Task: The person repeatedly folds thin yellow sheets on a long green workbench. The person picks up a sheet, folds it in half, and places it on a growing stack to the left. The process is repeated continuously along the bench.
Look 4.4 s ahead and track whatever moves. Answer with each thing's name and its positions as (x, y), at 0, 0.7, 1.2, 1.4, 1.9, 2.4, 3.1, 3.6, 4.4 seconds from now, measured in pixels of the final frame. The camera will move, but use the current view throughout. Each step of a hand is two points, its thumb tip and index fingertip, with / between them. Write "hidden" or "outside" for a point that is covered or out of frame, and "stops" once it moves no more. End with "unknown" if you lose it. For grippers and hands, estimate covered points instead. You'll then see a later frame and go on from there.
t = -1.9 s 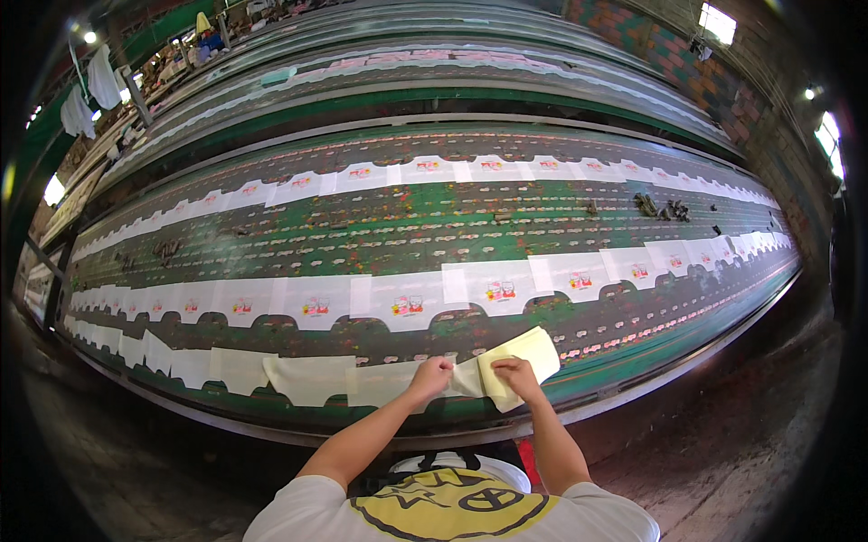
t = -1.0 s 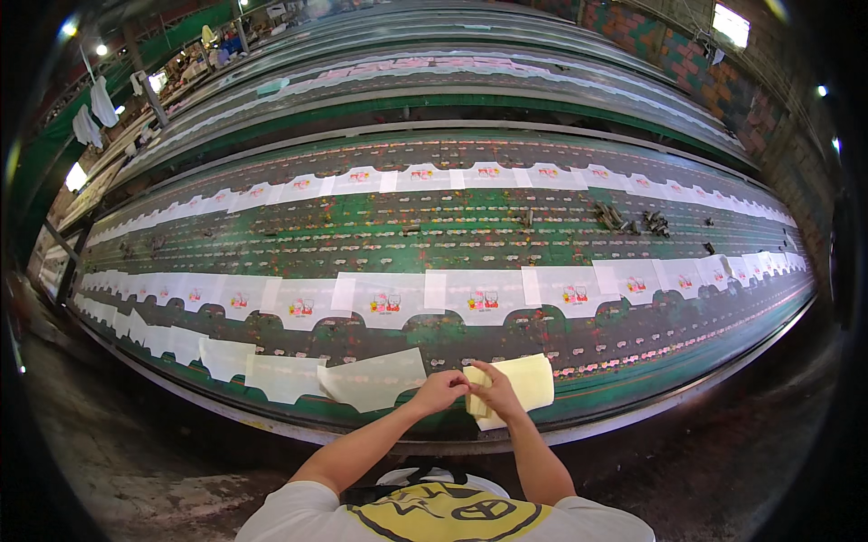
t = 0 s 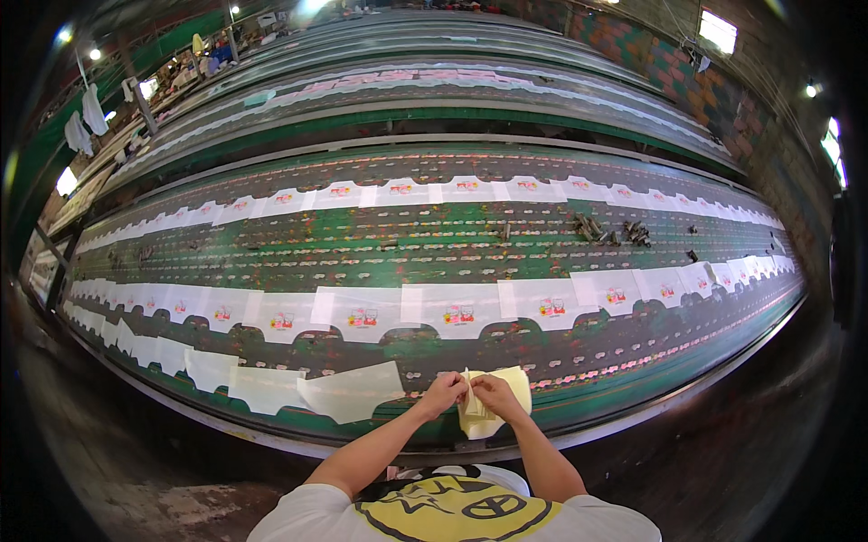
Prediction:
stack of pale yellow fabric sheets: (494, 401) (499, 403) (501, 403) (523, 390) (630, 357) (564, 384) (680, 352) (656, 366) (659, 365)
thin pale fabric sheet: hidden hidden hidden (488, 385) (389, 380) (454, 385) (468, 389) stops
thin pale fabric sheet: hidden hidden hidden hidden hidden (511, 386) (554, 383) stops
left hand: (467, 385)/(466, 388) (491, 388)/(488, 391) (488, 378)/(488, 383) (462, 368)/(470, 369) (365, 349)/(376, 349) (492, 392)/(491, 389) (599, 365)/(597, 364) (632, 370)/(625, 370) (634, 365)/(634, 366)
right hand: (475, 390)/(472, 384) (498, 392)/(496, 389) (505, 382)/(504, 382) (538, 368)/(533, 368) (649, 338)/(634, 331) (523, 386)/(521, 381) (685, 334)/(682, 334) (632, 369)/(628, 356) (641, 365)/(638, 364)

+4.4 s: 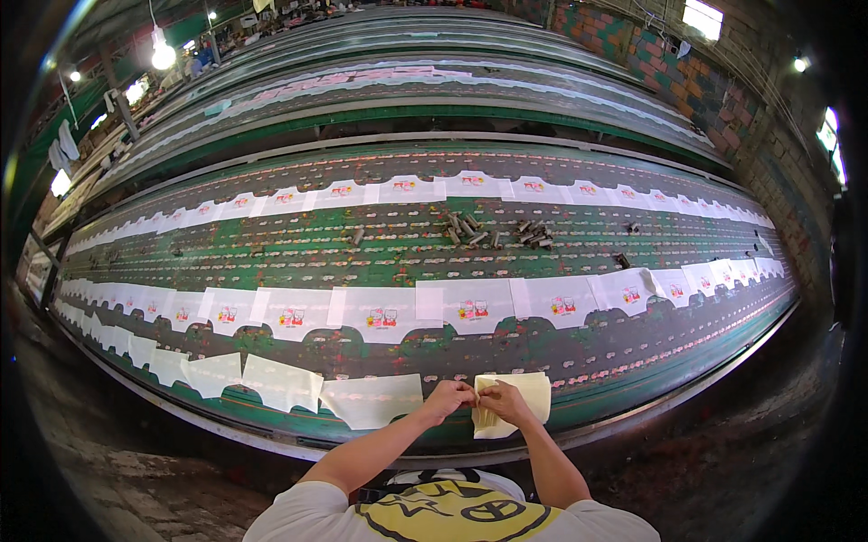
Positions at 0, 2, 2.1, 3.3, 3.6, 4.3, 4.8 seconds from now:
stack of pale yellow fabric sheets: (514, 402) (560, 388) (573, 389) (647, 370) (672, 361) (658, 372) (659, 373)
thin pale fabric sheet: hidden (484, 389) (488, 389) (472, 405) stops
left hand: (474, 397)/(476, 398) (444, 379)/(444, 377) (436, 380)/(437, 378) (585, 375)/(583, 375) (638, 371)/(635, 371) (645, 365)/(642, 367) (638, 368)/(636, 369)
right hand: (482, 399)/(482, 396) (600, 370)/(584, 363) (617, 368)/(599, 362) (673, 354)/(672, 352) (672, 352)/(672, 349) (651, 363)/(650, 354) (647, 367)/(643, 366)

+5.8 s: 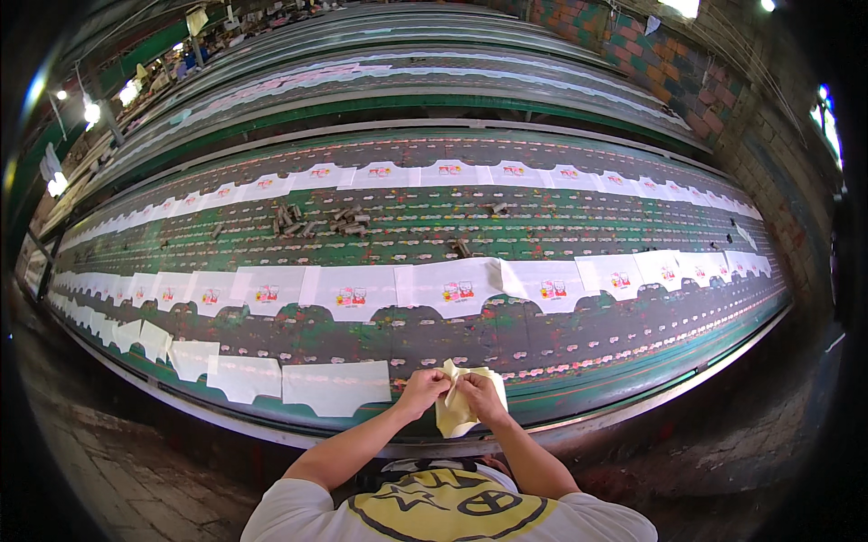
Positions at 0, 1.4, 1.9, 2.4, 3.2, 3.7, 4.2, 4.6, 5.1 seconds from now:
stack of pale yellow fabric sheets: (469, 400) (559, 382) (626, 357) (577, 374) (669, 352) (666, 354) (672, 347) (664, 349) (663, 350)
thin pale fabric sheet: hidden (514, 393) (396, 389) (437, 388) (450, 385) stops
thin pale fabric sheet: hidden hidden hidden (554, 367) (655, 347) stops
left hand: (451, 383)/(452, 386) (482, 388)/(487, 382) (398, 372)/(402, 365) (491, 365)/(488, 361) (647, 359)/(642, 356) (648, 355)/(644, 355) (651, 341)/(652, 340) (643, 344)/(644, 342) (641, 350)/(640, 350)
right hand: (458, 380)/(454, 385) (580, 360)/(569, 359) (608, 343)/(601, 340) (570, 363)/(566, 359) (648, 352)/(646, 345) (649, 350)/(649, 334) (662, 342)/(655, 340) (651, 338)/(648, 337) (648, 351)/(644, 347)

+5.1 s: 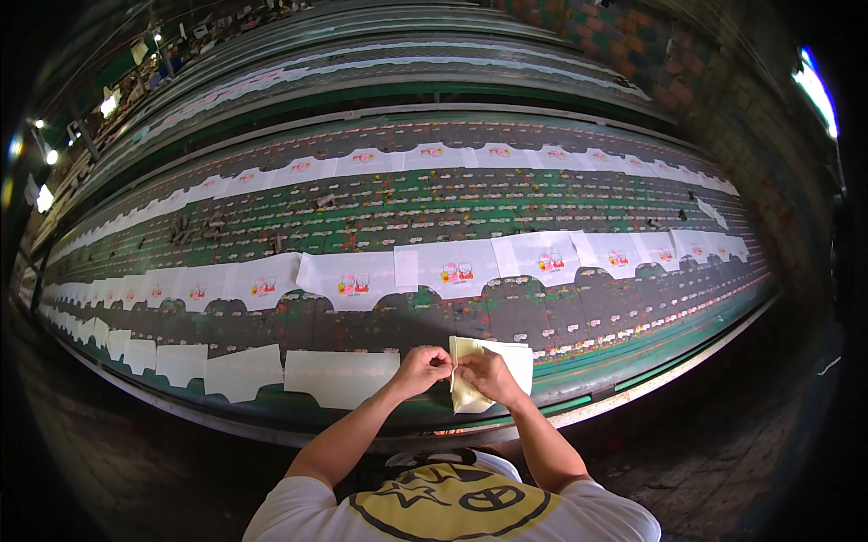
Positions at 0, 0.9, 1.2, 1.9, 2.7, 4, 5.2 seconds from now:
stack of pale yellow fabric sheets: (492, 373) (514, 358) (612, 333) (567, 364) (635, 342) (653, 335) (655, 326)
thin pale fabric sheet: hidden (456, 365) (397, 349) (441, 378) stops
thin pale fabric sheet: hidden hidden hidden (509, 362) (556, 360) stops
left hand: (450, 368)/(450, 368) (424, 358)/(435, 350) (360, 348)/(374, 332) (502, 382)/(496, 380) (533, 357)/(529, 357) (624, 340)/(619, 343) (611, 335)/(615, 335)
right hand: (460, 371)/(460, 365) (541, 338)/(525, 330) (646, 307)/(630, 303) (533, 363)/(527, 358) (665, 325)/(663, 321) (631, 338)/(630, 329) (657, 310)/(651, 309)

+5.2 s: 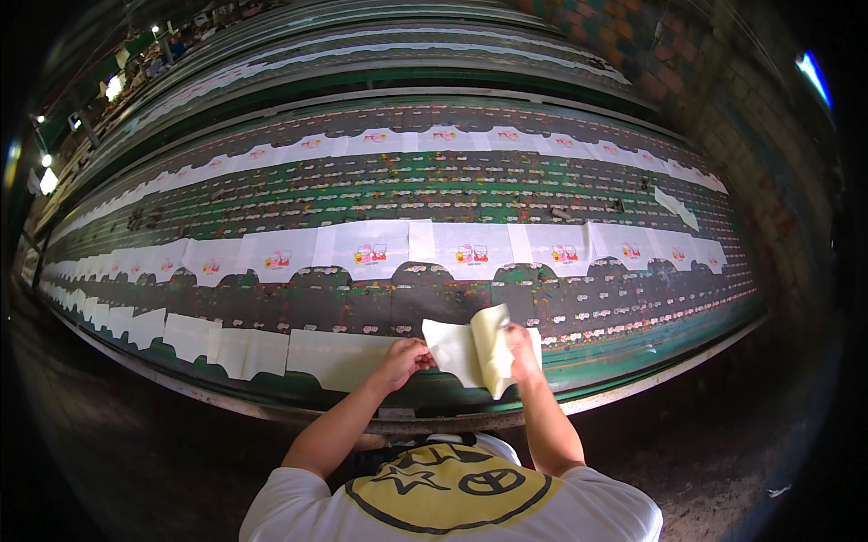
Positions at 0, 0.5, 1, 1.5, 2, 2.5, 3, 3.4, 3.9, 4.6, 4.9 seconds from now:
stack of pale yellow fabric sheets: (502, 350) (644, 325) (566, 349) (571, 348) (641, 329) (665, 327) (656, 330) stops
thin pale fabric sheet: (453, 350) (392, 312) (466, 356) (490, 356) stops
thin pale fabric sheet: hidden hidden (513, 345) (524, 338) (568, 345) stops
left hand: (426, 348)/(432, 350) (381, 322)/(388, 313) (500, 354)/(499, 348) (530, 357)/(534, 355) (548, 340)/(552, 338) (635, 327)/(631, 326) (631, 334)/(627, 333) (632, 324)/(632, 323) (637, 324)/(636, 324) (634, 334)/(634, 334) (634, 336)/(633, 336)
right hand: (509, 329)/(500, 326) (654, 306)/(639, 304) (528, 343)/(525, 338) (544, 342)/(538, 339) (670, 312)/(670, 313) (647, 324)/(643, 321) (634, 331)/(631, 319) (641, 323)/(637, 315) (644, 324)/(639, 322) (645, 332)/(640, 333) (641, 336)/(636, 333)

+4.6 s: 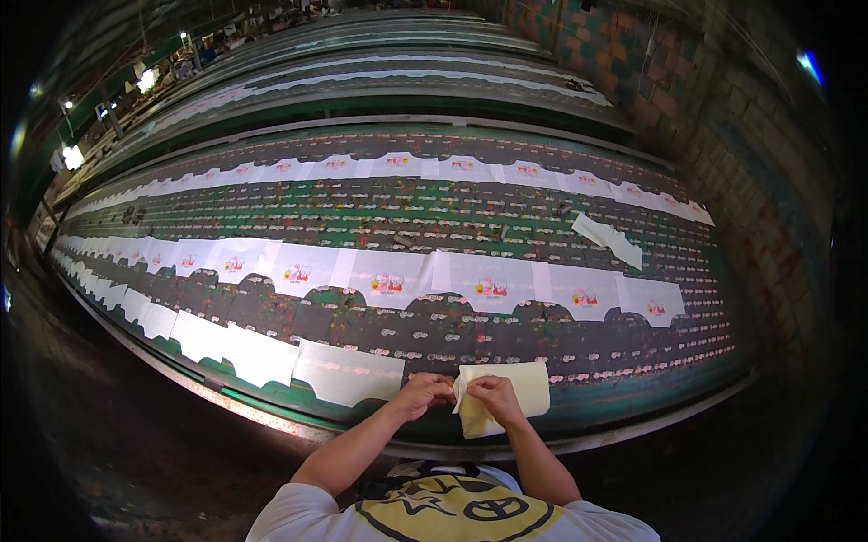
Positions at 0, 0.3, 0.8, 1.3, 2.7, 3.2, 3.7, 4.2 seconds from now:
stack of pale yellow fabric sheets: (503, 396) (501, 397) (526, 384) (618, 370) (692, 361) (667, 372) stops
thin pale fabric sheet: hidden hidden (454, 379) (397, 358) (451, 386) stops
left hand: (451, 388)/(454, 388) (451, 391)/(454, 390) (414, 371)/(426, 364) (415, 357)/(422, 349) (590, 388)/(590, 388) (646, 373)/(641, 369) (649, 362)/(646, 363) (649, 368)/(649, 368)
right hand: (468, 390)/(466, 390) (459, 393)/(460, 389) (555, 367)/(542, 361) (616, 353)/(611, 344) (715, 343)/(713, 339) (643, 371)/(641, 360) (659, 359)/(657, 345) (657, 367)/(653, 363)

